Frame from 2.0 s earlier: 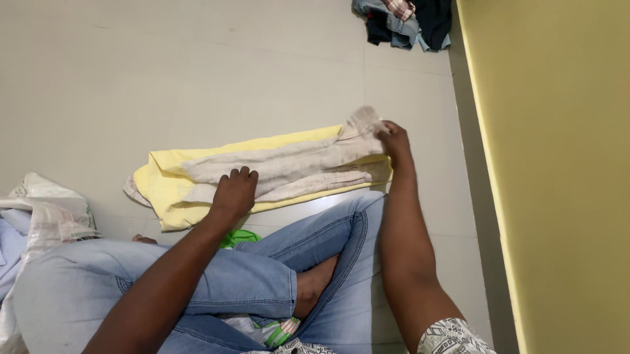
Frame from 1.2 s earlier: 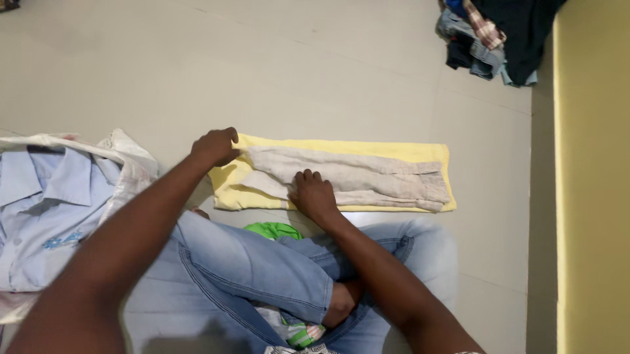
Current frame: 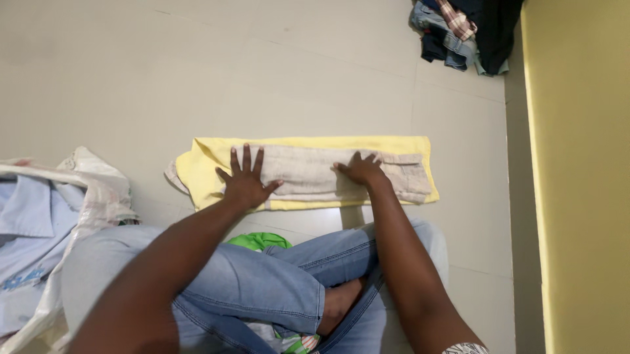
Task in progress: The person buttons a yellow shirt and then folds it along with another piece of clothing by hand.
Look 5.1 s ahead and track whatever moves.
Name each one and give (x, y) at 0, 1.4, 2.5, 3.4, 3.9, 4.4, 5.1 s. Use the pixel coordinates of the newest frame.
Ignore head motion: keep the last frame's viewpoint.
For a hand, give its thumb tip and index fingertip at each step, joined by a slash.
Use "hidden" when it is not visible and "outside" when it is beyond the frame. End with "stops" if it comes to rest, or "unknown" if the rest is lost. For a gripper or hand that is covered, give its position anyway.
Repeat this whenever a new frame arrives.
yellow shirt with beige sleeves: (307, 173) (304, 162) stops
left hand: (283, 182)/(261, 148) (271, 149)/(239, 129) (321, 169)/(307, 140) (353, 212)/(358, 193) (352, 212)/(356, 192) (353, 212)/(356, 193) (353, 211)/(362, 189)
right hand: (334, 169)/(358, 152) (336, 148)/(347, 129) (452, 147)/(452, 141) (417, 176)/(423, 182) (412, 174)/(421, 175) (413, 175)/(422, 167) (419, 172)/(422, 156)

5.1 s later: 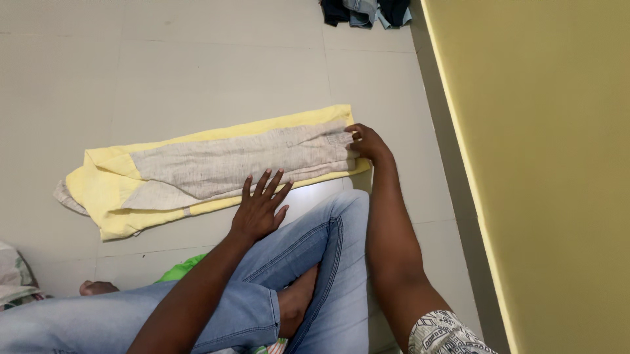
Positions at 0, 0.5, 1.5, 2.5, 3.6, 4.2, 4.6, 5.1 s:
yellow shirt with beige sleeves: (220, 172) (219, 171) (218, 172) (216, 171) (230, 173) (233, 171) (236, 168) (226, 160)
left hand: (287, 207)/(290, 182) (286, 206)/(290, 181) (286, 207)/(288, 183) (284, 207)/(289, 181) (208, 165)/(184, 144) (157, 163)/(123, 147) (89, 180)/(57, 171) (161, 217)/(153, 175)
right hand: (348, 146)/(348, 127) (344, 144)/(348, 127) (335, 127)/(342, 114) (309, 146)/(315, 122) (262, 157)/(267, 129) (260, 162)/(262, 133) (261, 162)/(262, 133) (266, 168)/(264, 138)

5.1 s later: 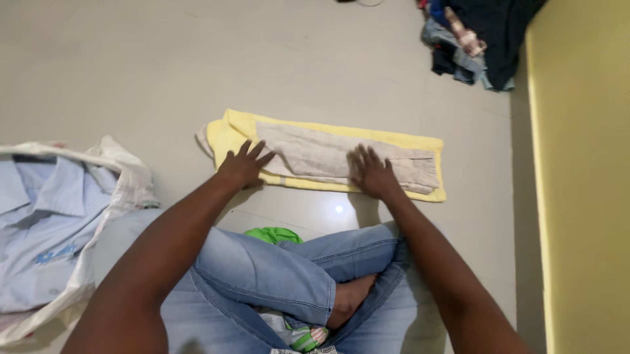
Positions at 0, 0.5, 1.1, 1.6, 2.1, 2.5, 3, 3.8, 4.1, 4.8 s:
yellow shirt with beige sleeves: (325, 156) (327, 158) (325, 161) (325, 162) (323, 163) (323, 160) (312, 159) (307, 159) (307, 153) (302, 157)
left hand: (263, 183)/(269, 149) (277, 182)/(279, 161) (284, 153)/(267, 150) (282, 149)/(265, 149) (267, 158)/(258, 139) (281, 157)/(259, 138) (295, 155)/(277, 134) (321, 149)/(309, 125) (327, 153)/(318, 132) (327, 153)/(318, 132)
right hand: (352, 175)/(358, 150) (333, 201)/(338, 175) (304, 180)/(309, 175) (304, 172)/(301, 168) (311, 166)/(310, 160) (304, 175)/(312, 153) (330, 154)/(344, 138) (389, 145)/(398, 137) (387, 141)/(393, 129) (375, 160)/(384, 145)

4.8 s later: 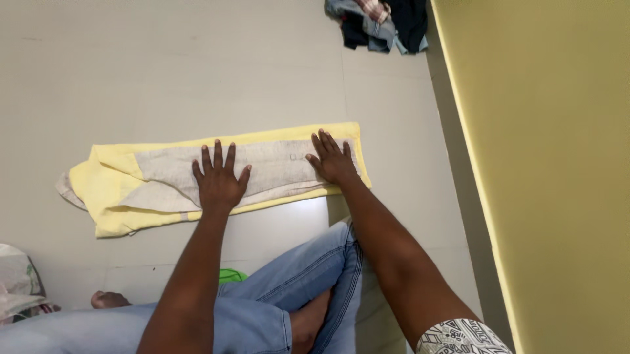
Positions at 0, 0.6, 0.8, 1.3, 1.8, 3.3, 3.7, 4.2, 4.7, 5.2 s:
yellow shirt with beige sleeves: (222, 177) (220, 177) (223, 179) (218, 179) (226, 178) (224, 177) (220, 179) (220, 181) (290, 169) (247, 175)
left hand: (249, 166)/(232, 143) (249, 167)/(231, 144) (251, 166)/(232, 144) (297, 161)/(284, 138) (299, 162)/(285, 140) (236, 166)/(258, 156) (255, 161)/(267, 158) (248, 167)/(248, 162) (288, 193)/(283, 170) (220, 177)/(245, 162)
right hand: (307, 157)/(315, 135) (371, 134)/(367, 144) (345, 134)/(354, 124) (330, 147)/(344, 126) (356, 141)/(363, 154) (305, 132)/(296, 129) (292, 161)/(299, 137) (294, 160)/(314, 147) (359, 151)/(370, 149) (305, 134)/(304, 138)

